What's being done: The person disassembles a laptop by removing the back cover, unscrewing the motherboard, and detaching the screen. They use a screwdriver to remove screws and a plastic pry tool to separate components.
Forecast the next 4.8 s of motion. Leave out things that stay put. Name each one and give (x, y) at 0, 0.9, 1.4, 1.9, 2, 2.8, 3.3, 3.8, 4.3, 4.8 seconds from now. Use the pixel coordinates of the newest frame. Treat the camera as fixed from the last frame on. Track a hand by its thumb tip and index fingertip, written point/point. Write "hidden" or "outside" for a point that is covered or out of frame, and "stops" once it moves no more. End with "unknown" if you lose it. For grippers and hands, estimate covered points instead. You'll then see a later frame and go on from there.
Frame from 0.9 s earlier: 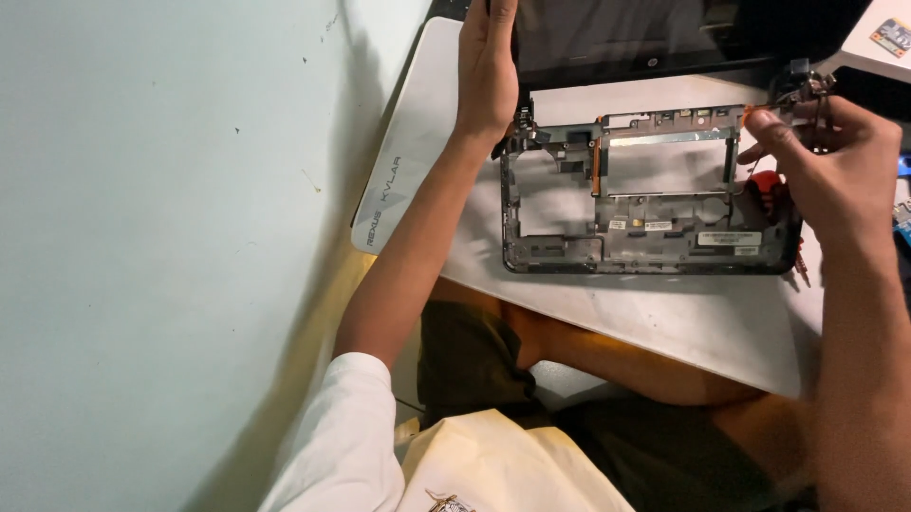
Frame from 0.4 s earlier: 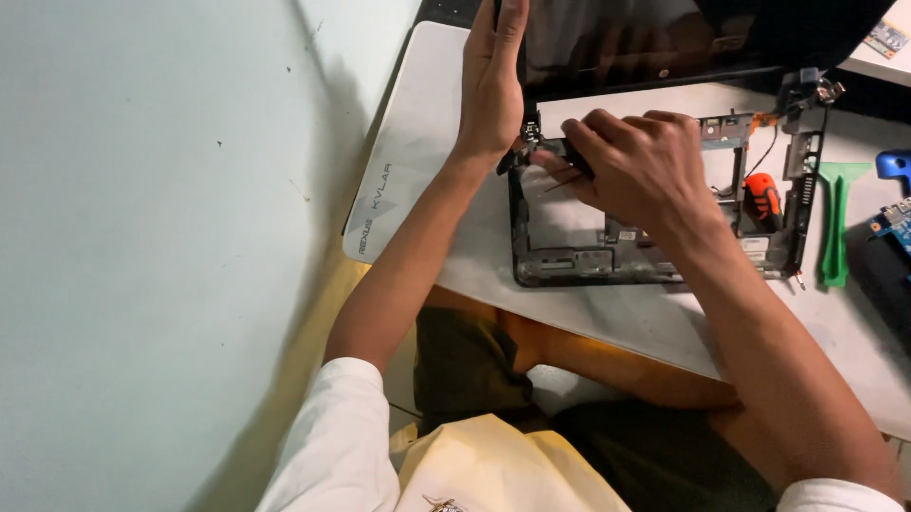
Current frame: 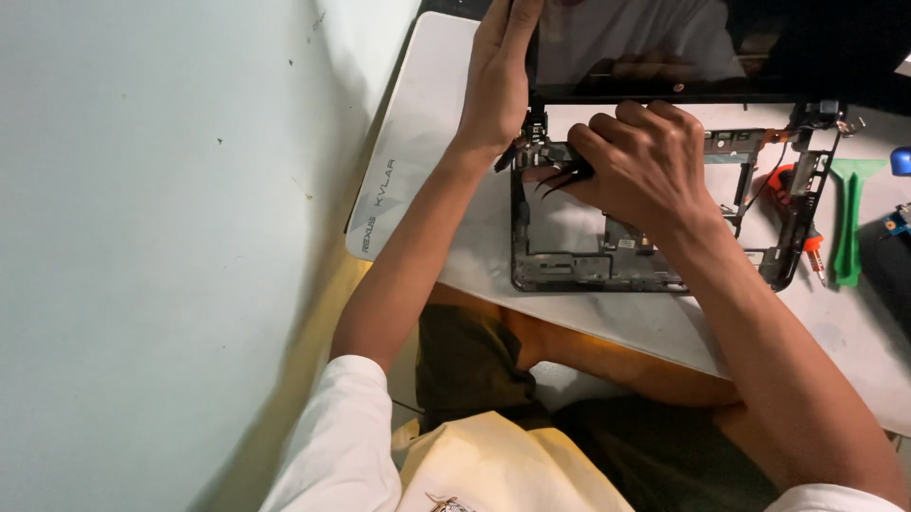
opened black laptop with stripped chassis: (672, 139) (712, 124) (739, 91) (771, 30) (794, 46) (736, 99) (685, 185) (635, 244) (651, 244) (653, 250)
black curved tweezers: (567, 175) outside outside outside outside outside outside (881, 114) outside outside
left hand: outside outside outside outside outside (892, 122)/outside (814, 195)/outside (765, 211)/(812, 116) (755, 228)/(834, 139) (771, 241)/(838, 144)
right hand: (533, 161)/(589, 147) (839, 87)/outside outside outside outside outside outside (897, 128)/outside (894, 136)/(908, 144) (860, 138)/(887, 155)

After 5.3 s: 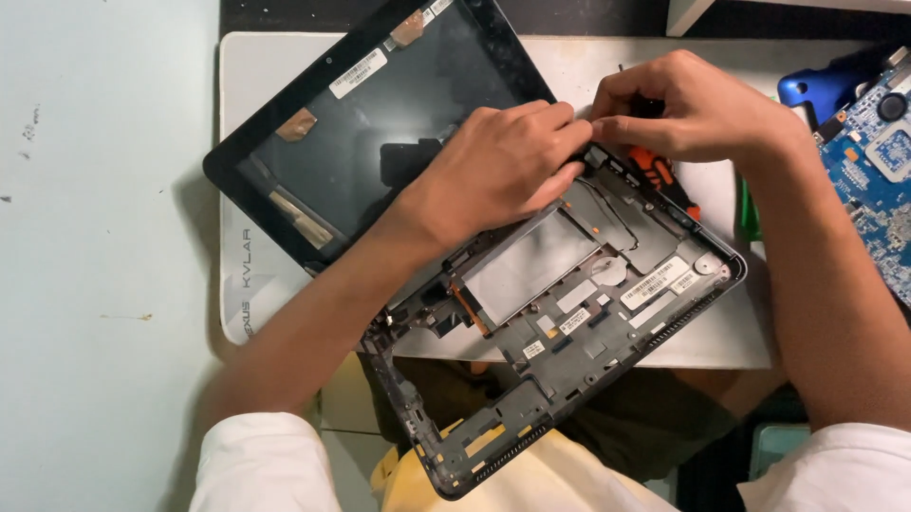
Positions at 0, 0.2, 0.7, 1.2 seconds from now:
right hand: (597, 131)/(606, 142) (599, 134)/(602, 139) (589, 135)/(596, 140) (593, 129)/(623, 149)

